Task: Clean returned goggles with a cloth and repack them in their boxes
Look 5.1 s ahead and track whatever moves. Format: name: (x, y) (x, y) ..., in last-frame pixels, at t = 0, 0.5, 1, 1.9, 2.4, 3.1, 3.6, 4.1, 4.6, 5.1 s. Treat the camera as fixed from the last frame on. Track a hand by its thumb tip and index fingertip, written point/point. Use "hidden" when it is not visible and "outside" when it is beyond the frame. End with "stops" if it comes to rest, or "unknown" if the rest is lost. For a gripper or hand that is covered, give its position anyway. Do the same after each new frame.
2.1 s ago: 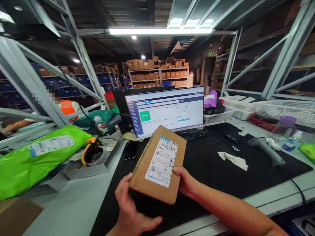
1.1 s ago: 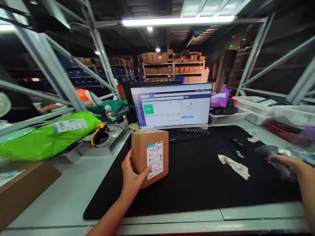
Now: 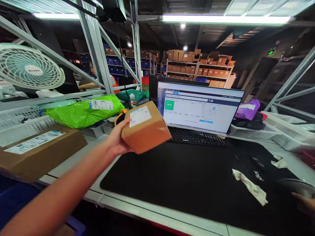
small brown cardboard box with shipping label: (145, 127) (141, 106) (145, 102) (136, 100) (140, 112) (155, 172) stops
black utility knife: (234, 153) (234, 153) (234, 153) (234, 153) (221, 151) (195, 145) (186, 146) (177, 147) (169, 147) (169, 147)
left hand: (134, 119)/(140, 123) (127, 94)/(136, 104) (136, 90)/(138, 96) (130, 86)/(134, 91) (139, 104)/(136, 103) (146, 183)/(152, 175) (144, 186)/(147, 177) (159, 188)/(151, 165) (157, 190)/(157, 163) (168, 194)/(172, 166)

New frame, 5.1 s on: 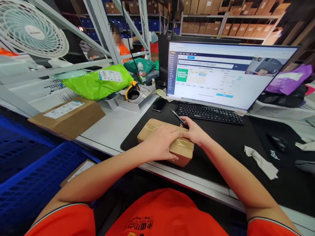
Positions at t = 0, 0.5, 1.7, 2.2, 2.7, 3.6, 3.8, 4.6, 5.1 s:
small brown cardboard box with shipping label: (166, 141) (169, 143) (167, 142) (164, 141) (165, 141) (164, 145) (169, 143) (177, 145) (169, 141)
black utility knife: (180, 119) (178, 114) (216, 140) (184, 120) (188, 120) (186, 121) (187, 121) (203, 127) (215, 131)
clear plastic pouch with gray cloth: hidden hidden hidden hidden hidden (165, 140) (167, 139) (170, 139) (169, 134)
left hand: (177, 159)/(182, 137) (166, 154)/(161, 145) (164, 145)/(158, 136) (164, 136)/(154, 140) unknown
right hand: (174, 134)/(177, 119) (179, 120)/(176, 118) (227, 138)/(216, 136) (179, 133)/(180, 122) (182, 134)/(183, 123) (185, 129)/(184, 124) (185, 128)/(184, 124) unknown

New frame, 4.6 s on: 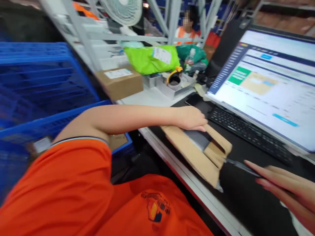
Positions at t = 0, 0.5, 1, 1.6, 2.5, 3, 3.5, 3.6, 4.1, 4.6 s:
small brown cardboard box with shipping label: (199, 147) (193, 139) (208, 146) (213, 151) (214, 150) (206, 147) (205, 148) (206, 147) (207, 151) (206, 153)
black utility knife: (259, 145) (275, 156) (253, 163) (222, 173) (236, 176) outside (314, 165) (308, 172) stops
clear plastic pouch with gray cloth: (198, 138) (199, 133) (210, 136) (217, 142) (214, 142) (212, 139) (212, 139) (212, 139) (212, 139) (214, 143)
left hand: (204, 132)/(201, 126) (205, 121)/(200, 119) (207, 132)/(201, 111) (216, 137)/(208, 120) (214, 130)/(212, 119) (188, 130)/(189, 113) (202, 136)/(212, 121) (206, 130)/(215, 110) (203, 107)/(202, 123) (205, 109)/(204, 122)

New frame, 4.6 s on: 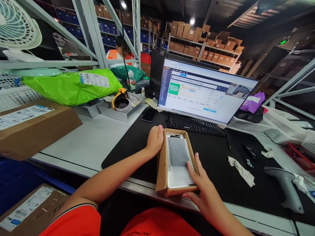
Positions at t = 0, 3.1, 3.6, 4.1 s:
small brown cardboard box with shipping label: (177, 163) (234, 145) (235, 150) (159, 122)
silver goggles box: (178, 167) hidden hidden (222, 150)
clear plastic pouch with gray cloth: (178, 153) (197, 173) stops
left hand: (160, 125)/(165, 135) (210, 155)/(204, 127) (199, 159)/(201, 128) (139, 129)/(143, 127)

